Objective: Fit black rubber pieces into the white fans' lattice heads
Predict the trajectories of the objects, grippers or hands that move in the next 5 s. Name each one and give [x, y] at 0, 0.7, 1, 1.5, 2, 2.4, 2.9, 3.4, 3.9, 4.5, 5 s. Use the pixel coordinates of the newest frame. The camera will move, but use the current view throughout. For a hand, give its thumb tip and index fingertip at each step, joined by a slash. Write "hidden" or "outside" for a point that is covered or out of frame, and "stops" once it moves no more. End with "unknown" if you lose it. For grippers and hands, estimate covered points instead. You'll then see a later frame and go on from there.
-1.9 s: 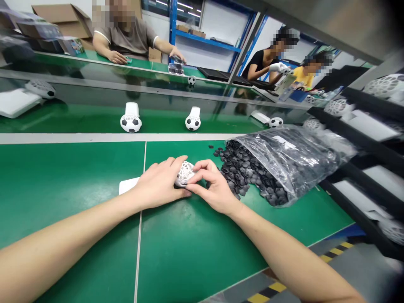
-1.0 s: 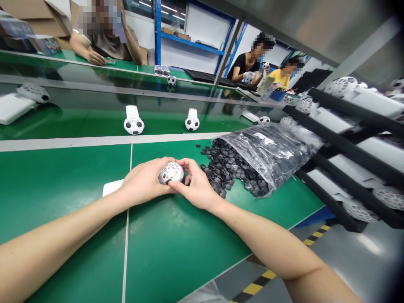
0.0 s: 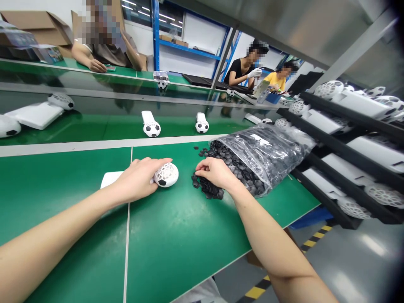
black pentagon rubber piece: [198, 171] [187, 172] [182, 180] [180, 174] [177, 179] [173, 182] [171, 184] [171, 183] [171, 186] [159, 187] [157, 186]
left hand: [157, 180]/[171, 160] [175, 180]/[180, 168] [181, 181]/[181, 183] [177, 190]/[172, 166] [179, 188]/[173, 166] [177, 187]/[173, 167] [176, 191]/[173, 168] [176, 191]/[173, 168] [176, 193]/[174, 167] [169, 194]/[180, 173] [165, 194]/[180, 173]
right hand: [198, 173]/[197, 172] [186, 177]/[192, 178] [181, 185]/[182, 180] [183, 175]/[180, 175] [180, 180]/[179, 180] [173, 182]/[178, 173] [172, 186]/[174, 170] [172, 186]/[174, 168] [186, 167]/[186, 166] [197, 175]/[193, 176] [185, 177]/[178, 175]

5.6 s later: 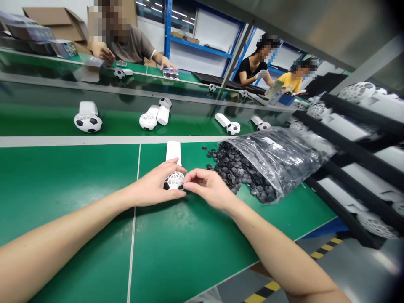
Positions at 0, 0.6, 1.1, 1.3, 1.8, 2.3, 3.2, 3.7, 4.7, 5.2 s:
white soccer-ball handheld fan: [174, 175] [178, 172] [173, 174] [175, 174] [171, 171] [165, 167] [161, 166] [161, 166] [154, 123] [154, 123]
white soccer-ball handheld fan: [150, 119] [150, 119] [150, 119] [150, 119] [150, 119] [150, 119] [150, 119] [150, 119] [150, 119] [232, 113]
left hand: [184, 194]/[187, 176] [180, 192]/[187, 180] [180, 194]/[187, 180] [178, 192]/[186, 180] [180, 191]/[183, 177] [164, 185]/[172, 166] [171, 183]/[170, 165] [169, 180]/[169, 167] [155, 113]/[151, 96] [220, 131]/[225, 123]
right hand: [183, 185]/[183, 185] [180, 190]/[187, 184] [177, 186]/[186, 184] [179, 180]/[186, 182] [205, 148]/[202, 149] [208, 146]/[202, 145] [171, 175]/[169, 176] [169, 176]/[171, 175] [215, 177]/[213, 177] [213, 181]/[212, 179]

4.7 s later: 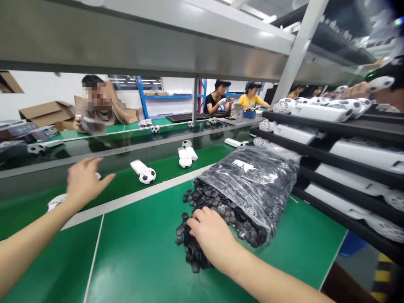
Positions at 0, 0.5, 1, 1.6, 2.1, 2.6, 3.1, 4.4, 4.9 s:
white soccer-ball handheld fan: [185, 158] [187, 155] [152, 193] [137, 249] [157, 239] [157, 240] [158, 240] [155, 237] [153, 237]
black pentagon rubber piece: hidden hidden hidden [169, 235] [143, 271] [144, 267] [148, 266] outside outside
left hand: [118, 176]/[113, 161] [195, 166]/[198, 157] [160, 206]/[168, 186] outside/[129, 259] [150, 283]/[153, 230] [151, 276]/[152, 236] [150, 273]/[151, 235] [139, 263]/[151, 226] [148, 260]/[148, 259]
right hand: [194, 230]/[192, 230] [193, 236]/[192, 234] [198, 228]/[191, 223] [171, 234]/[168, 232] [146, 273]/[144, 270] [145, 274]/[148, 232] [144, 278]/[147, 227] [180, 236]/[183, 242] [152, 259]/[145, 253]

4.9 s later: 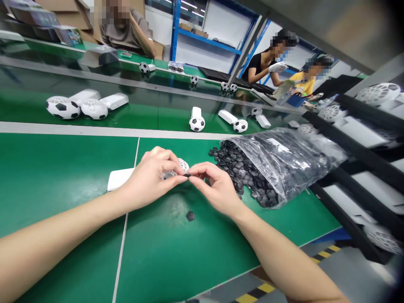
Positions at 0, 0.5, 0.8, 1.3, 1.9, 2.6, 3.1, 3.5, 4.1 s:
black pentagon rubber piece: [187, 175] [182, 180] [180, 181] [176, 181] [176, 179] [167, 177] stops
black pentagon rubber piece: hidden hidden hidden hidden hidden hidden [205, 171] [184, 181] [177, 182]
left hand: [186, 179]/[184, 179] [179, 185]/[178, 157] [179, 183]/[176, 158] [178, 185]/[178, 160] [178, 182]/[177, 162] [160, 171]/[180, 160] [158, 169]/[182, 162] [165, 180]/[183, 160] [181, 187]/[180, 163]
right hand: [191, 180]/[186, 174] [189, 182]/[183, 180] [186, 183]/[181, 183] [182, 182]/[183, 181] [181, 178]/[185, 171] [202, 171]/[200, 171] [203, 175]/[203, 173] [190, 183]/[183, 183] [177, 183]/[180, 161]

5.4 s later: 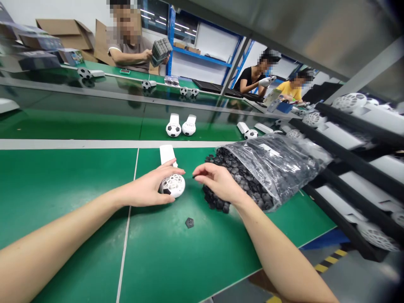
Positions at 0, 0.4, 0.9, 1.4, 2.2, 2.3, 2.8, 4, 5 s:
white soccer-ball handheld fan: [172, 179] [172, 180] [175, 178] [178, 176] [158, 164] [157, 163] [157, 159] [167, 123] [167, 123]
white soccer-ball handheld fan: [189, 126] [189, 126] [189, 126] [189, 126] [189, 126] [189, 126] [189, 126] [209, 147] [165, 179]
black pentagon rubber piece: [194, 177] [183, 187] [180, 191] [178, 190] [149, 176] [151, 175] hidden hidden hidden
black pentagon rubber piece: hidden hidden hidden hidden [171, 169] [167, 171] [163, 172] hidden hidden
left hand: [172, 198]/[184, 173] [172, 197]/[185, 175] [181, 195]/[185, 179] [176, 193]/[183, 179] [152, 180]/[165, 162] [160, 180]/[166, 163] [164, 174]/[166, 164] [182, 151]/[183, 126] [172, 190]/[172, 158]
right hand: [197, 177]/[194, 177] [191, 186]/[181, 190] [180, 190]/[184, 179] [206, 162]/[205, 162] [174, 170]/[171, 170] [169, 172]/[167, 172] [163, 174]/[167, 172] [213, 162]/[209, 143] [188, 173]/[181, 173]

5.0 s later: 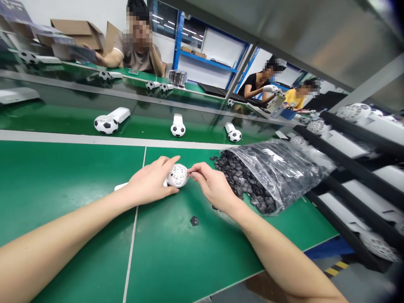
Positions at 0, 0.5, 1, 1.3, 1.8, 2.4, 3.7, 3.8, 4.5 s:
black pentagon rubber piece: [194, 221] [194, 221] [194, 221] [193, 217] [192, 184] [194, 188] [183, 189] stops
black pentagon rubber piece: [189, 173] [178, 184] [179, 185] [175, 185] [170, 185] [173, 185] [170, 187] stops
left hand: [178, 188]/[179, 157] [181, 185]/[181, 163] [180, 186]/[181, 165] [168, 182]/[181, 165] [164, 179]/[184, 168] [192, 186]/[189, 188] [188, 194]/[182, 172] [188, 193]/[183, 172] [187, 198]/[183, 173]
right hand: [195, 172]/[188, 172] [182, 185]/[186, 186] [184, 189]/[191, 180] [194, 226]/[194, 214] [192, 186]/[189, 186] [192, 179]/[196, 183] [188, 188]/[180, 189] [188, 188]/[180, 187] [186, 190]/[187, 189]

